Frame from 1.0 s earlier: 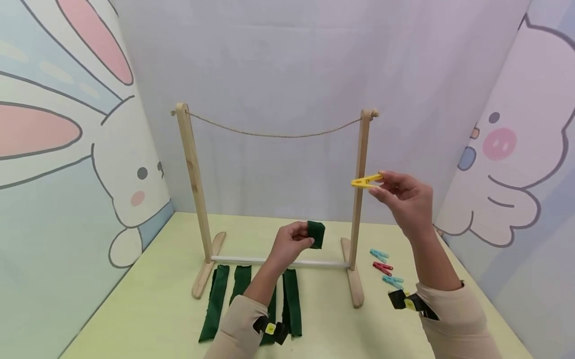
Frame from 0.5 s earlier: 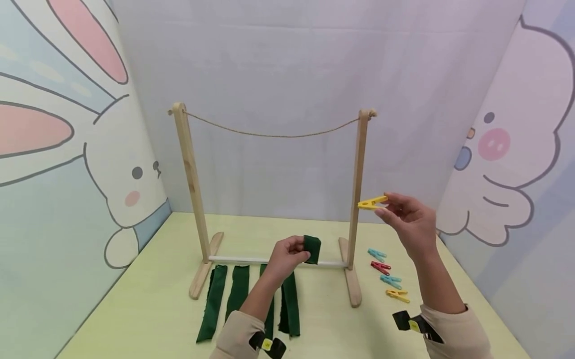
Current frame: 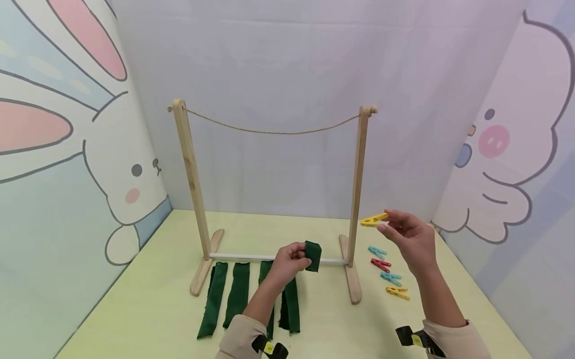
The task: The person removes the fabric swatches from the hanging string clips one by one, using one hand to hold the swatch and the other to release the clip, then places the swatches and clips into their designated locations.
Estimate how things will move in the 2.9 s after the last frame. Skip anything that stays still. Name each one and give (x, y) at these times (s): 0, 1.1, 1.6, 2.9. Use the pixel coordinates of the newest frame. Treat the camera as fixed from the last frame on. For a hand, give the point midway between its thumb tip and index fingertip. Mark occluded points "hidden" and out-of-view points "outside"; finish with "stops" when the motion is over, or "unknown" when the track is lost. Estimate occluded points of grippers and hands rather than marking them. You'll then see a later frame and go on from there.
dark green fabric swatch: (313, 256) (315, 280) (313, 290) (313, 297)
yellow clothespin: (374, 220) (389, 247) (397, 261) (407, 298)
left hand: (311, 257) (315, 283) (312, 294) (311, 313)
right hand: (388, 221) (400, 250) (408, 261) (419, 305)

